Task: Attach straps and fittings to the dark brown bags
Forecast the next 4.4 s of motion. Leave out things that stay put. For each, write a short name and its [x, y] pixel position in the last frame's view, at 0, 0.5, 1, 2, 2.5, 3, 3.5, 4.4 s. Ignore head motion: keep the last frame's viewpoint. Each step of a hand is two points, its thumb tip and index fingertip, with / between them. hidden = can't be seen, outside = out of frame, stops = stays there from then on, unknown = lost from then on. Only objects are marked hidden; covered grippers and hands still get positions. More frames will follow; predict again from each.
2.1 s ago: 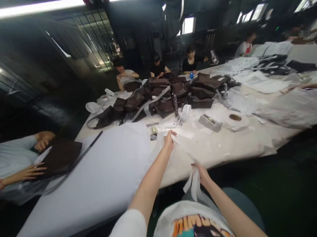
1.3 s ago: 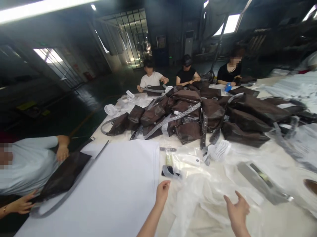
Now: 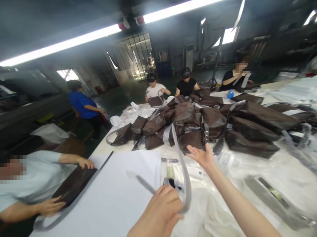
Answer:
dark brown bag with strap: [191, 140] [178, 144] [169, 198] outside outside outside outside outside
left hand: [188, 220]/[182, 226] outside outside/[147, 209] outside outside outside outside outside/[202, 234]
right hand: [204, 142]/[193, 143] [175, 154]/[176, 155] outside outside [225, 199]/[227, 199] [285, 235]/[280, 233] [239, 199]/[237, 199] [195, 172]/[193, 170]

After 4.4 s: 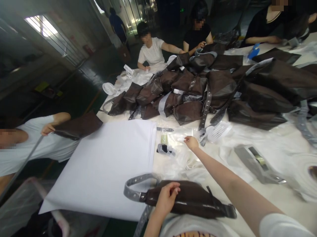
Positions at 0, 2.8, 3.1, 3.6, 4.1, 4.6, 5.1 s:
dark brown bag with strap: [186, 198] [186, 198] [183, 200] [178, 204] [174, 208] [178, 200] [179, 201]
small clear plastic sleeve: [185, 140] [210, 192] [207, 196] [201, 203] [196, 209] [194, 185] [201, 190]
left hand: [177, 189]/[179, 186] [221, 213]/[217, 200] unknown
right hand: [183, 141]/[183, 139] [213, 190]/[211, 183] unknown

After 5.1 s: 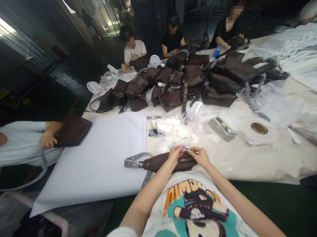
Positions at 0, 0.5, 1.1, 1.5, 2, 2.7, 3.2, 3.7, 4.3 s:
dark brown bag with strap: [169, 163] [170, 162] [171, 161] [171, 161] [171, 160] [172, 160] [192, 155] [186, 154] [171, 157]
small clear plastic sleeve: [184, 147] [185, 148] [182, 146] [185, 147] [186, 148] [191, 151] [192, 149] [194, 148] [191, 150]
left hand: [184, 144]/[183, 148] [186, 145]/[185, 149] [182, 143]/[182, 146] [183, 143]/[184, 148] [185, 144]/[186, 150] [197, 153]/[195, 157] [203, 155]/[199, 153] unknown
right hand: [188, 151]/[188, 151] [190, 151]/[190, 153] [192, 150]/[193, 153] [191, 150]/[192, 153] [191, 150]/[192, 154] [199, 152]/[198, 152] [196, 154]/[199, 157] [198, 151]/[200, 154] [196, 156]/[195, 155]

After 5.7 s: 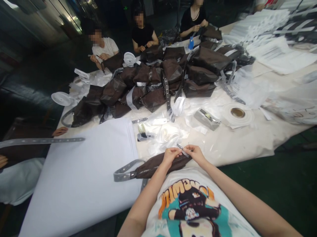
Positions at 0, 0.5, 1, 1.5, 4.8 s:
right hand: [183, 149]/[184, 151] [185, 152]/[187, 156] [188, 152]/[187, 156] [183, 147]/[183, 151] [167, 154]/[167, 152]

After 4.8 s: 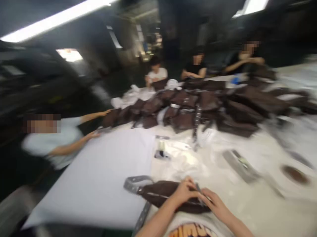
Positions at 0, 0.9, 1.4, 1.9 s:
dark brown bag with strap: [171, 196] [180, 183] [183, 184] [179, 185]
small clear plastic sleeve: [198, 192] [204, 183] stops
left hand: [200, 191]/[198, 191] [187, 171]/[184, 171] [191, 170]/[189, 172] [200, 187]/[199, 188]
right hand: [183, 182]/[184, 180] [265, 190]/[258, 192] [244, 178]/[243, 181] [208, 187]/[208, 190]

